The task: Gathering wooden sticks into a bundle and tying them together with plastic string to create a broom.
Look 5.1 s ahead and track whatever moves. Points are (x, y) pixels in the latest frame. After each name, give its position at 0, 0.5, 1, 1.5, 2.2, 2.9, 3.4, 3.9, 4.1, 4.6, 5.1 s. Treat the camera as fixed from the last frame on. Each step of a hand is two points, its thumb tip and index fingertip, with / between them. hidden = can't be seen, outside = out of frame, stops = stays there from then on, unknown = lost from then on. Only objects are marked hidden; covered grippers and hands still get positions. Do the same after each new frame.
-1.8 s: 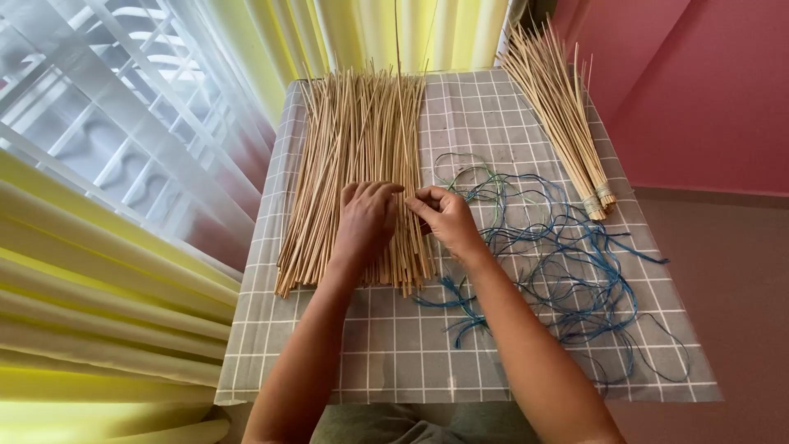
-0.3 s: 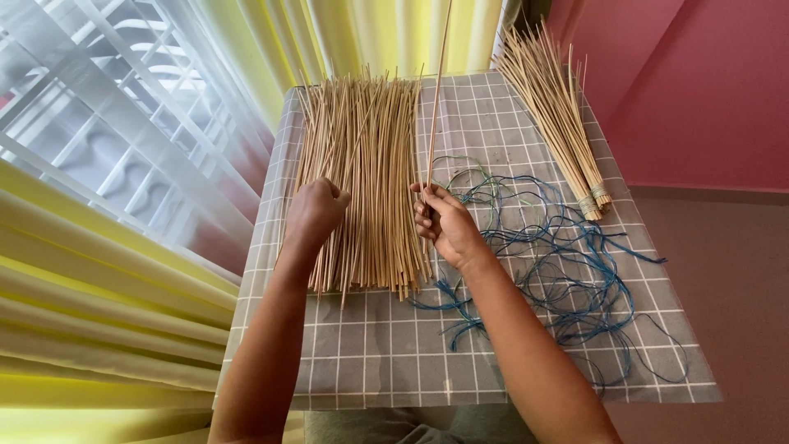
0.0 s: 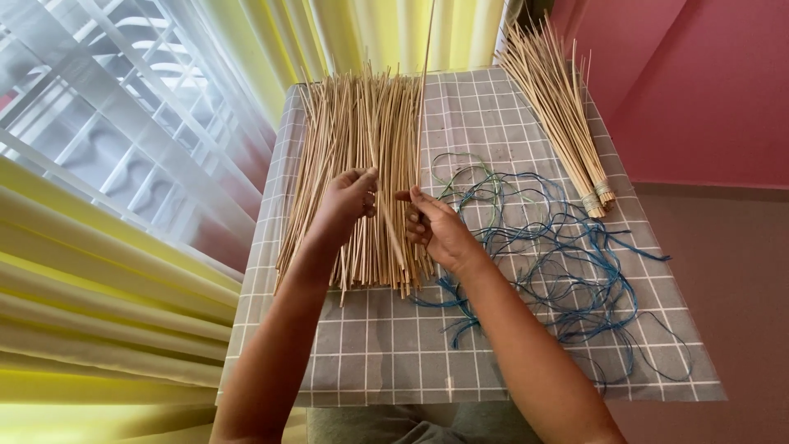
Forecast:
untied bunch of thin wooden sticks: (420, 123) (438, 132) (436, 133) (419, 132) (429, 133) (419, 132) (427, 134) (428, 134) (419, 131) (412, 133) (427, 132)
left hand: (371, 172)/(374, 181) (332, 192)/(323, 199) (337, 178)/(336, 182) (348, 187)/(339, 193) (351, 196)/(338, 204) (377, 178)/(372, 181) (342, 196)/(330, 203) (350, 184)/(348, 192) (381, 171)/(380, 179) (364, 172)/(361, 172) (345, 195)/(336, 202)
right hand: (413, 187)/(400, 193) (417, 190)/(412, 200) (423, 186)/(410, 194) (410, 193)/(406, 203) (416, 192)/(412, 202) (409, 196)/(408, 209) (415, 192)/(413, 206) (417, 190)/(411, 204) (415, 189)/(402, 203) (406, 195)/(403, 211) (418, 186)/(411, 208)

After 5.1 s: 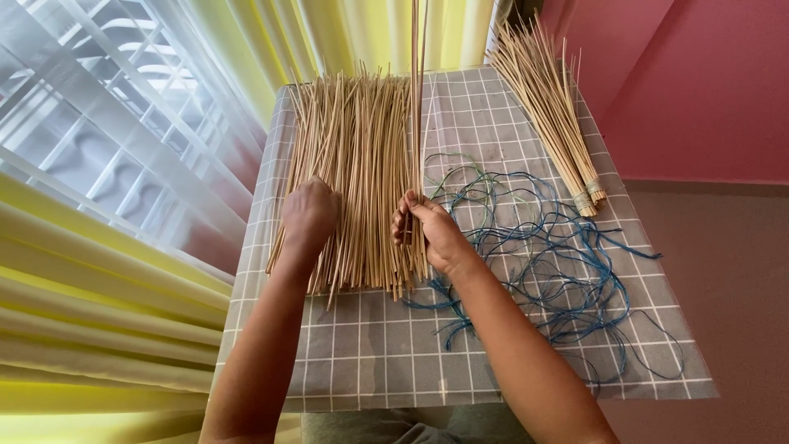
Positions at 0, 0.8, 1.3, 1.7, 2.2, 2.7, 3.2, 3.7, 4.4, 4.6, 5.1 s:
untied bunch of thin wooden sticks: (417, 133) (389, 139) (419, 135) (423, 134) (409, 135) (427, 133) (392, 139) (431, 133) (404, 137) (396, 138) (406, 136)
left hand: (336, 197)/(327, 205) (368, 164)/(368, 174) (348, 211)/(337, 222) (349, 184)/(350, 195) (363, 199)/(355, 198) (348, 215)/(343, 220) (384, 176)/(377, 178) (356, 209)/(349, 217) (374, 173)/(369, 176) stops
right hand: (408, 188)/(402, 210) (389, 201)/(395, 218) (407, 192)/(402, 207) (412, 192)/(405, 204) (407, 191)/(403, 213) (413, 186)/(409, 209) (390, 199)/(394, 215) (414, 187)/(407, 200) (392, 198)/(392, 208) (385, 204)/(388, 209) (386, 204)/(390, 206)

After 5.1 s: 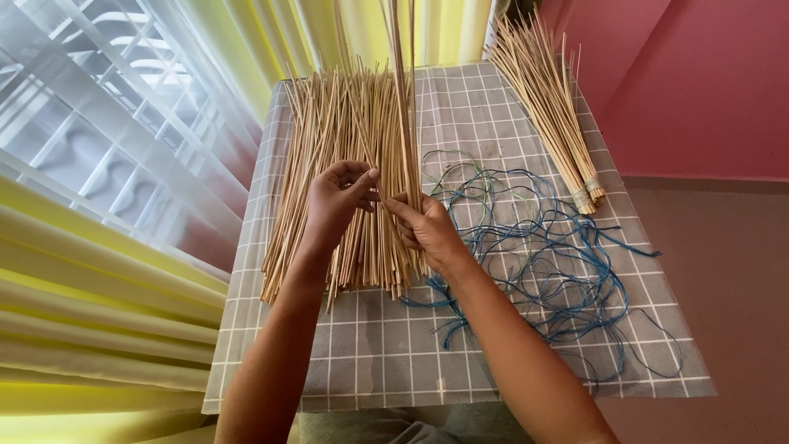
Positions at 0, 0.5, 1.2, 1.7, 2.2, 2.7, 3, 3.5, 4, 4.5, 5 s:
untied bunch of thin wooden sticks: (407, 133) (424, 130) (412, 131) (439, 129) (438, 131) (443, 129) (483, 125) (483, 123) (464, 124) (426, 129) (430, 128)
left hand: (376, 170)/(369, 171) (372, 164)/(369, 166) (373, 167)/(374, 176) (376, 202)/(368, 207) (364, 178)/(362, 185) (394, 171)/(398, 177) (414, 210)/(403, 214) (402, 215)/(401, 217) (397, 169)/(397, 177) (339, 188)/(333, 192) (329, 195)/(319, 201)
right hand: (386, 202)/(391, 204) (395, 196)/(399, 197) (402, 193)/(392, 195) (421, 192)/(411, 190) (421, 186)/(410, 190) (424, 174)/(418, 199) (453, 164)/(441, 183) (451, 165)/(439, 183) (438, 170)/(425, 182) (415, 180)/(411, 201) (417, 181)/(412, 200)

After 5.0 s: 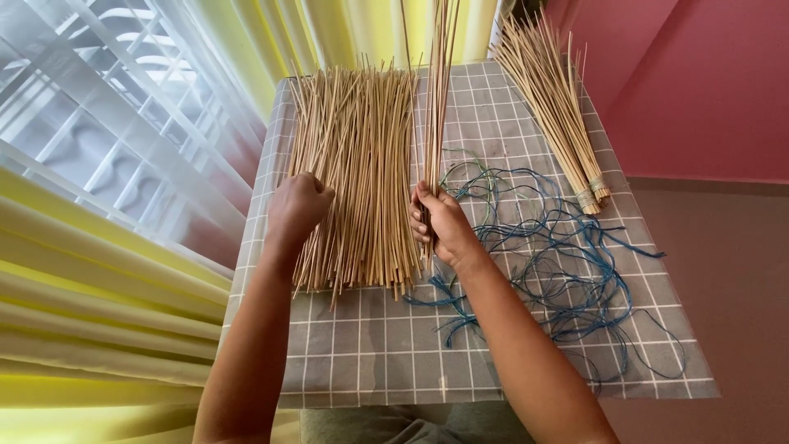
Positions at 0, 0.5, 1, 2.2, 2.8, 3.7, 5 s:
untied bunch of thin wooden sticks: (434, 126) (403, 129) (423, 126) (427, 128) (402, 135) (427, 129) (418, 126)
left hand: (332, 192)/(322, 198) (387, 160)/(389, 164) (349, 194)/(336, 198) (333, 192)/(327, 202) (370, 170)/(365, 175) (368, 175)/(367, 176) (384, 177)/(384, 182)
right hand: (421, 179)/(415, 197) (402, 186)/(400, 206) (411, 184)/(403, 204) (406, 187)/(403, 200) (398, 191)/(396, 210) (412, 185)/(407, 203) (412, 179)/(397, 195)

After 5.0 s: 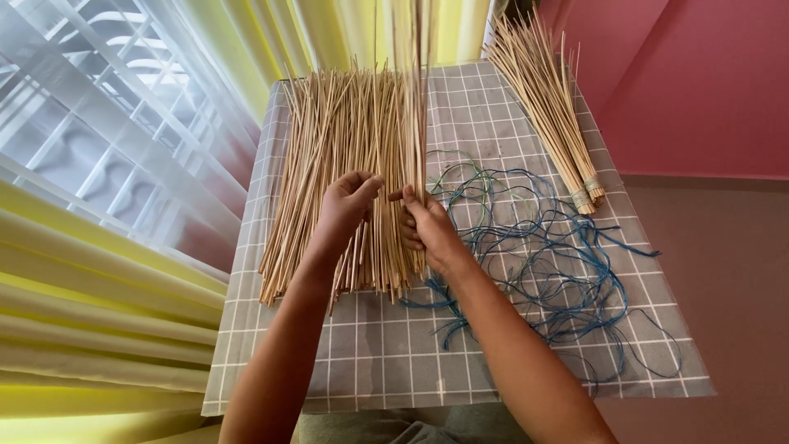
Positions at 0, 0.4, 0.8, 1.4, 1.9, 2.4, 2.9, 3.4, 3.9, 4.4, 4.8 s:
untied bunch of thin wooden sticks: (413, 130) (411, 130) (415, 131) (430, 132) (395, 136) (421, 134) (433, 135) (431, 139) (428, 140) (436, 134) (434, 136)
left hand: (380, 180)/(380, 186) (366, 212)/(352, 215) (349, 219)/(346, 229) (352, 183)/(348, 180) (384, 181)/(380, 175) (366, 221)/(354, 225) (362, 205)/(362, 210) (348, 243)/(338, 248) (335, 312)/(329, 326) (319, 306)/(324, 319) (333, 314)/(336, 329)
right hand: (408, 183)/(394, 199) (400, 191)/(398, 209) (404, 191)/(400, 210) (413, 182)/(405, 200) (383, 202)/(389, 210) (405, 190)/(399, 205) (412, 185)/(403, 197) (409, 189)/(401, 202) (404, 195)/(400, 206) (411, 189)/(404, 204) (412, 190)/(402, 205)

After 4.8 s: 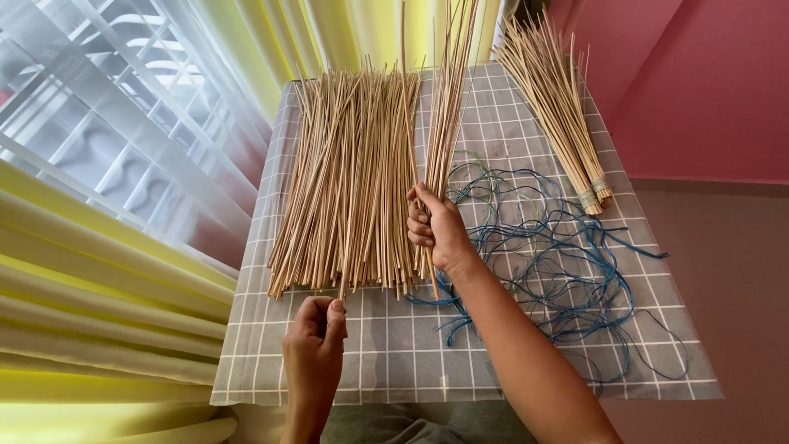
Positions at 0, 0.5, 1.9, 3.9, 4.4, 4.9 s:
untied bunch of thin wooden sticks: (441, 133) (437, 134) (438, 135) (341, 165) (339, 170) (339, 173)
left hand: (340, 306)/(343, 320) (354, 302)/(357, 313) (347, 196)/(343, 201) (395, 313)/(398, 321) unknown
right hand: (419, 186)/(410, 200) (418, 184)/(404, 199) (411, 183)/(407, 199) (367, 239)/(386, 245) (370, 247)/(384, 253) (372, 248)/(385, 258)

